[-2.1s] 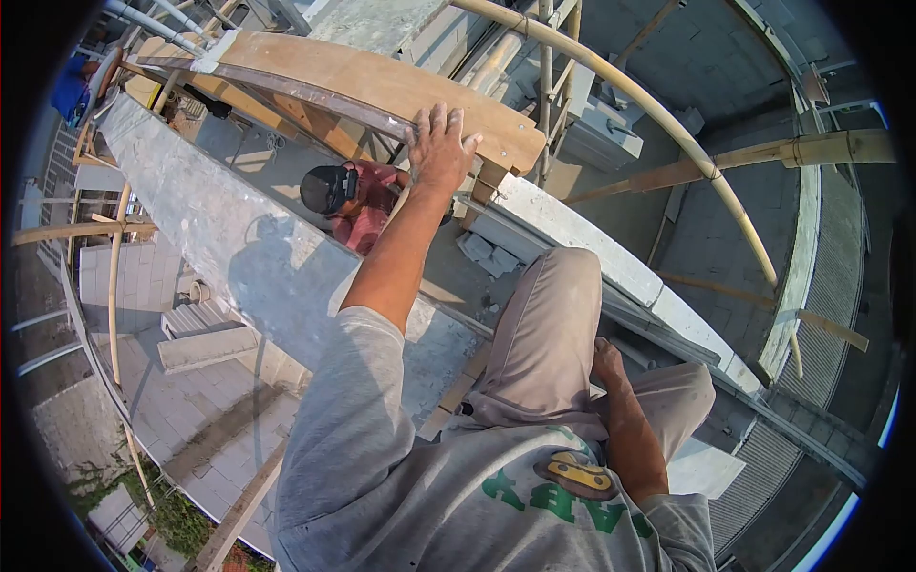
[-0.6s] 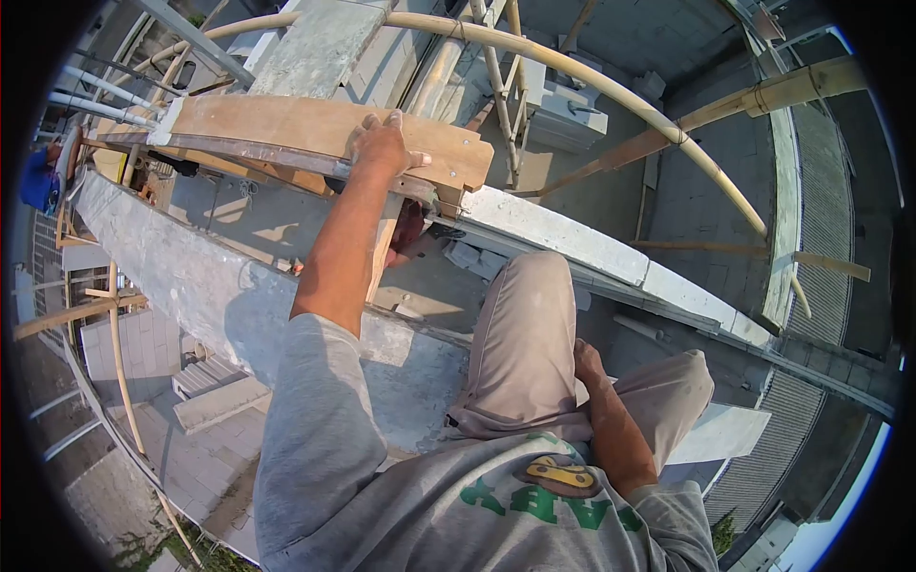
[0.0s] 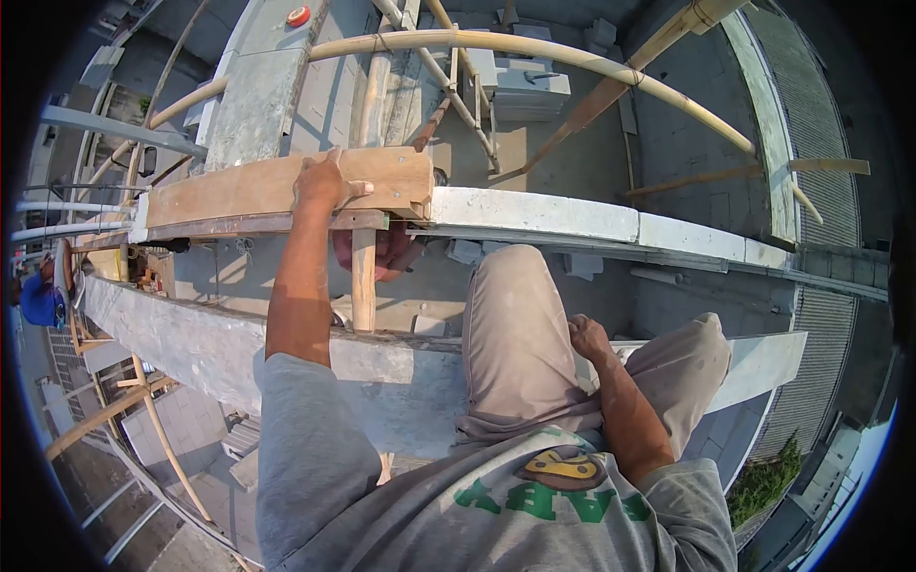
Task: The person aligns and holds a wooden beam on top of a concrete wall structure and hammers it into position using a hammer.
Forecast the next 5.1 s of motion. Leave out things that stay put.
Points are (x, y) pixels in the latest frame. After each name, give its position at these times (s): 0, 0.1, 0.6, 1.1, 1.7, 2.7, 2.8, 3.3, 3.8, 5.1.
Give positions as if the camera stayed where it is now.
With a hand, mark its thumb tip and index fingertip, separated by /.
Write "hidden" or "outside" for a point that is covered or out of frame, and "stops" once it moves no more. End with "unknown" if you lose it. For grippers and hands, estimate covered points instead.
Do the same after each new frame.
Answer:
long plywood-topped wooden beam: (275, 193) (279, 190) (294, 194) (310, 185) (328, 179) (305, 189) (305, 188) (307, 188) (302, 190) (297, 194)
left hand: (368, 194)/(335, 146) (368, 193)/(335, 146) (369, 193)/(333, 146) (435, 190)/(366, 153) (428, 199)/(369, 153) (428, 195)/(373, 150) (427, 195)/(373, 149) (428, 195)/(391, 140) stops
right hand: (565, 324)/(569, 326) (572, 316)/(575, 315) (654, 284)/(664, 261) (599, 299)/(604, 279) (558, 303)/(555, 280) (581, 304)/(577, 282) (586, 304)/(583, 282) (584, 304)/(581, 282) (578, 305)/(575, 282) (571, 305)/(567, 280)

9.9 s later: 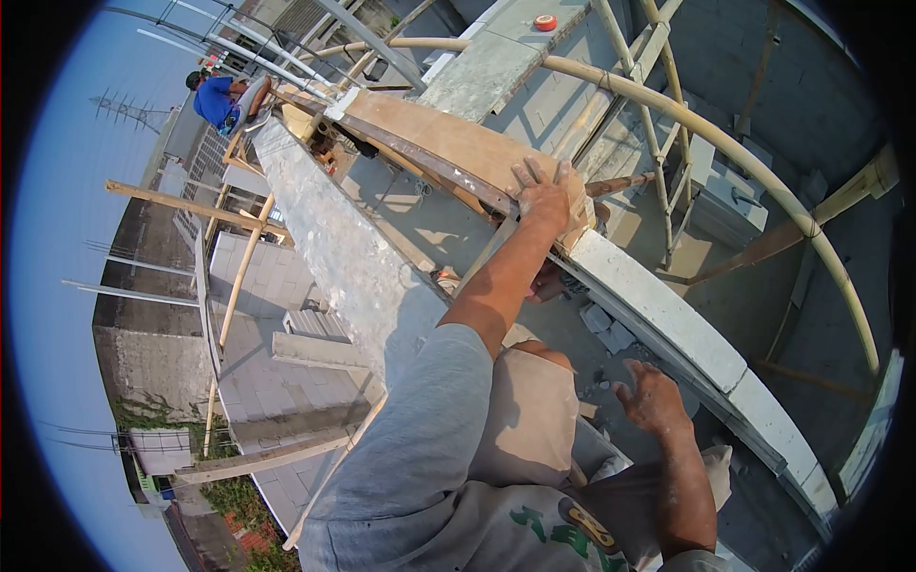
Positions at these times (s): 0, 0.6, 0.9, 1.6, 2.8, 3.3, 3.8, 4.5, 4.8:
long plywood-topped wooden beam: hidden (461, 151) hidden hidden (471, 152) (469, 154) (474, 153) (480, 153) (489, 155)

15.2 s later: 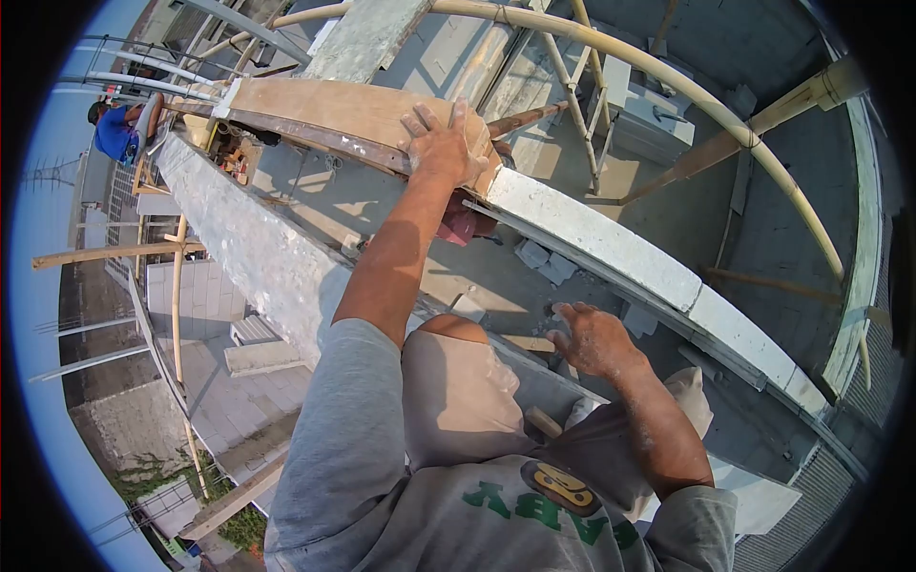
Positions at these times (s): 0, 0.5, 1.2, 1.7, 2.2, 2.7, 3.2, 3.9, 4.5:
long plywood-topped wooden beam: (351, 119) (345, 122) (358, 121) (362, 119) (358, 119) (361, 116) (359, 118) (358, 120) (306, 112)
left hand: (483, 163)/(460, 98) (396, 228)/(383, 215) (436, 182)/(445, 177) (430, 159)/(445, 151) (431, 149)/(452, 141) (450, 151)/(455, 142) (446, 157)/(453, 145) (438, 152)/(443, 143) (451, 145)/(467, 152)
right hand: (555, 338)/(562, 309) (566, 284)/(572, 267) (434, 160)/(457, 109) (436, 160)/(455, 110) (438, 161)/(450, 110) (439, 160)/(453, 112) (434, 162)/(448, 114) (435, 163)/(448, 114) (447, 164)/(453, 111)

